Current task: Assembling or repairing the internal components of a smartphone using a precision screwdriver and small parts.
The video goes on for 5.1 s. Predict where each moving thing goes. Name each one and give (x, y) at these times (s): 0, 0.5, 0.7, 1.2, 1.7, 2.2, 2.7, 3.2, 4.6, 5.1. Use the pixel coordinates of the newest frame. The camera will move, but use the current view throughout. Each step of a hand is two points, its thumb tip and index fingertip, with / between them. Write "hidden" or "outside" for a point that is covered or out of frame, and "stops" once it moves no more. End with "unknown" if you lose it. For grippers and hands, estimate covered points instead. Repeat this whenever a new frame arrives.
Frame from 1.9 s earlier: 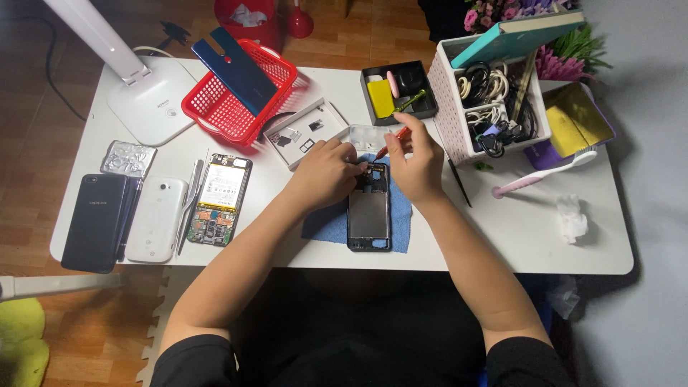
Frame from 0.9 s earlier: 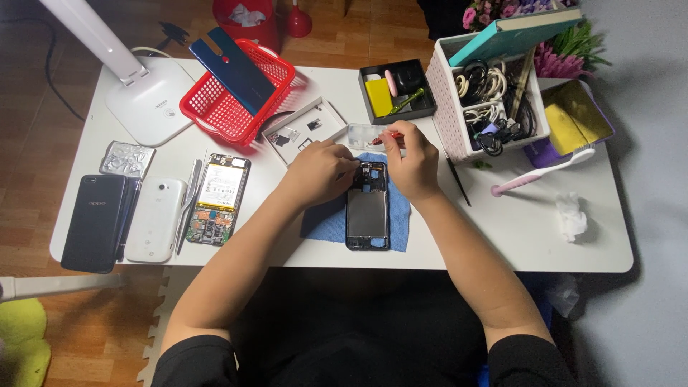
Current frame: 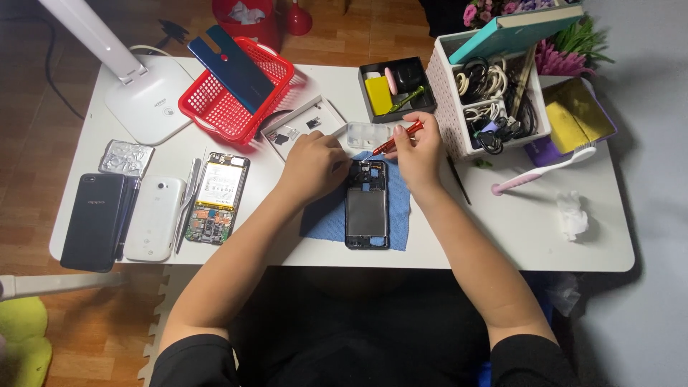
left hand: (345, 166)/(344, 160) (344, 166)/(343, 159) (344, 166)/(344, 161) (350, 169)/(355, 163) (350, 172)/(354, 168) (353, 172)/(353, 168) (352, 173)/(350, 170) (351, 173)/(348, 172) (350, 173)/(355, 169) (362, 167)/(362, 158)
right hand: (402, 128)/(408, 118) (401, 128)/(408, 118) (401, 128)/(407, 118) (393, 129)/(400, 117) (391, 130)/(399, 119) (392, 129)/(399, 118) (392, 130)/(399, 118) (390, 132)/(396, 120) (387, 133)/(395, 120) (406, 123)/(415, 109)

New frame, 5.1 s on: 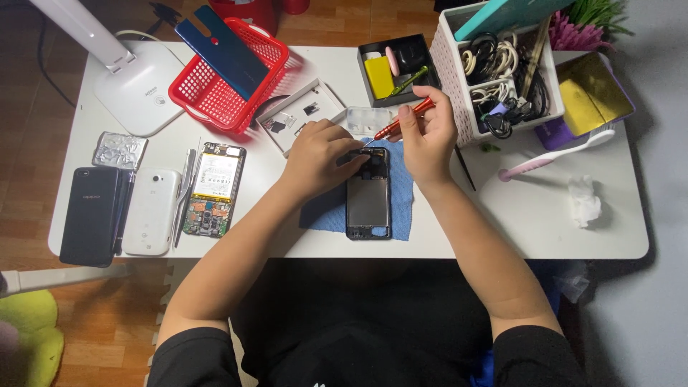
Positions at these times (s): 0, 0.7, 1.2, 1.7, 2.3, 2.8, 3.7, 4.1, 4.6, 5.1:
red precision screwdriver: (398, 121) (400, 122) (401, 124) (398, 125) (383, 132) (381, 132) (365, 138) (371, 132) (378, 131) (378, 130)
left hand: (362, 155)/(362, 145) (366, 148)/(362, 145) (370, 150)/(367, 146) (365, 157)/(359, 141) (345, 151)/(346, 149) (344, 151)/(345, 148) (342, 153)/(345, 149) (345, 157)/(346, 149) (350, 158)/(345, 150) (352, 155)/(345, 150)
right hand: (407, 107)/(418, 91) (412, 105)/(422, 90) (415, 108)/(425, 91) (407, 112)/(416, 94) (380, 127)/(384, 109) (378, 128)/(382, 108) (361, 136)/(353, 117) (367, 130)/(365, 110) (374, 126)/(377, 104) (374, 127)/(378, 103)

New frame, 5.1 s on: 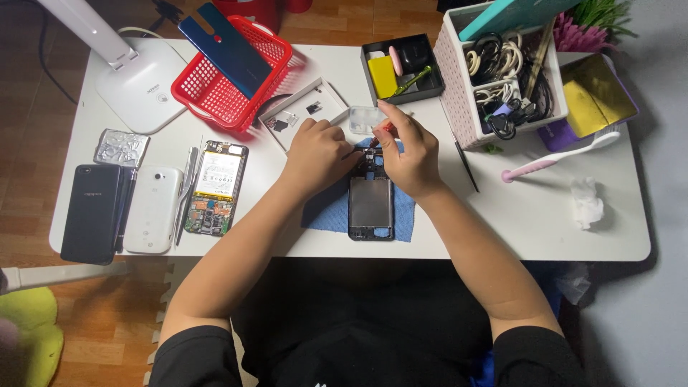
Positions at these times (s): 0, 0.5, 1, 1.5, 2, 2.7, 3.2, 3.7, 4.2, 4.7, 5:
red precision screwdriver: (382, 130) (381, 131) (363, 140) (363, 144) (363, 134) (361, 124) (366, 118) (365, 129) (367, 131) stops
right hand: (378, 127)/(382, 102) (375, 127)/(378, 102) (362, 136)/(349, 119) (362, 140)/(358, 126) (362, 130)/(346, 113) (351, 120)/(352, 111) (353, 120)/(349, 98) (360, 121)/(349, 97) (358, 132)/(355, 108) (355, 128)/(354, 97) (356, 131)/(357, 106)

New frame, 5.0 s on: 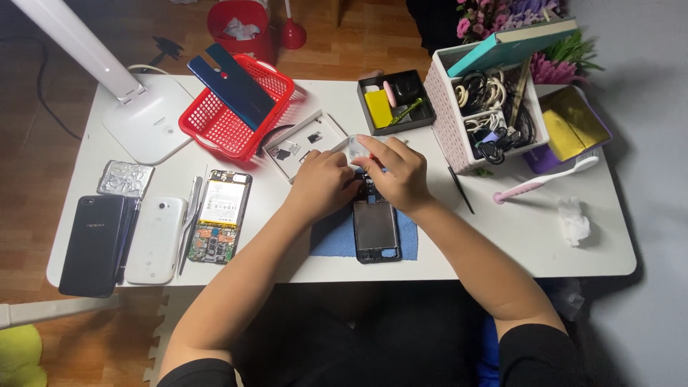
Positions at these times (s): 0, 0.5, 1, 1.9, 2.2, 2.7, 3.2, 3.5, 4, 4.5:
right hand: (359, 159)/(360, 136) (359, 155)/(356, 132) (371, 150)/(363, 127) (361, 155)/(362, 131) (369, 152)/(360, 127) (361, 155)/(365, 129) (376, 148)/(373, 123) stops

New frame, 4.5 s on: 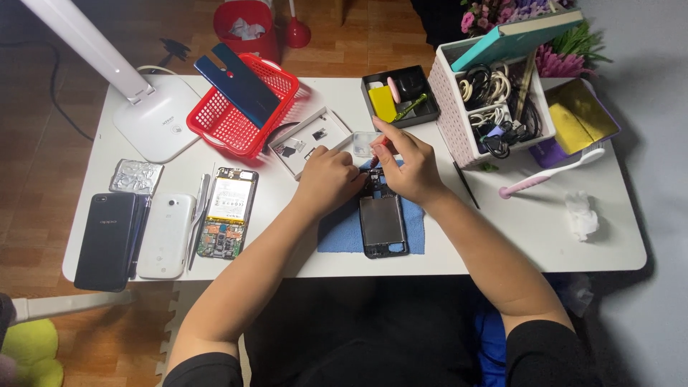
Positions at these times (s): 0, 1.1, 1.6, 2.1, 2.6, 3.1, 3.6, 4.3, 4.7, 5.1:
red precision screwdriver: (380, 149) (380, 152) (384, 150) (394, 144) (398, 141) (397, 137) (403, 139) (409, 138) (407, 137) (409, 130)
left hand: (361, 178)/(353, 175) (362, 177)/(355, 176) (359, 180)/(353, 178) (358, 189)/(352, 168) (334, 183)/(328, 180) (330, 178)/(324, 178) (364, 190)/(359, 170) (364, 196)/(358, 176) (364, 195)/(358, 176) (368, 189)/(364, 175)
right hand: (378, 145)/(374, 121) (378, 144)/(374, 125) (382, 141)/(381, 120) (395, 132)/(394, 111) (404, 126)/(402, 108) (402, 125)/(400, 110) (407, 122)/(404, 109) (407, 145)/(402, 139) (406, 143)/(410, 145) (401, 130)/(404, 133)

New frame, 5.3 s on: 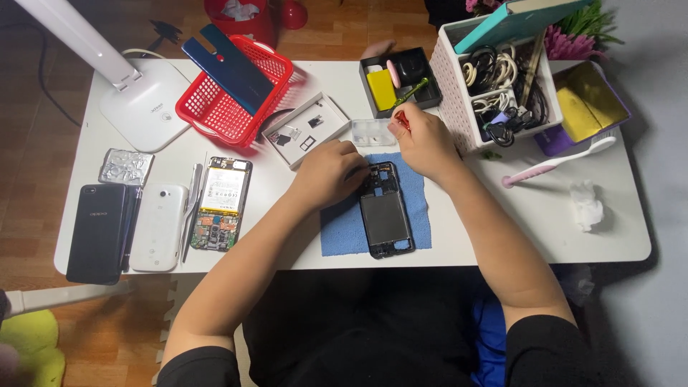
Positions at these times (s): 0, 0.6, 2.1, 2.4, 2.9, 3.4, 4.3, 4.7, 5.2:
red precision screwdriver: (402, 120) (384, 136) (382, 133) (382, 135) (383, 144) (384, 131) (386, 140) (390, 125) (398, 134)
left hand: (363, 173)/(362, 166) (361, 169)/(362, 167) (364, 150)/(363, 146) (368, 154)/(366, 149) (369, 161)/(368, 152) (366, 157)/(366, 145) (369, 162)/(369, 151) (365, 159)/(368, 146) (364, 158)/(365, 146)
right hand: (391, 121)/(395, 121) (371, 141)/(379, 147) (371, 137)/(370, 146) (368, 140)/(368, 150) (369, 141)/(365, 149) (374, 136)/(370, 143) (361, 151)/(366, 144) (387, 123)/(375, 136) (415, 115)/(398, 128)

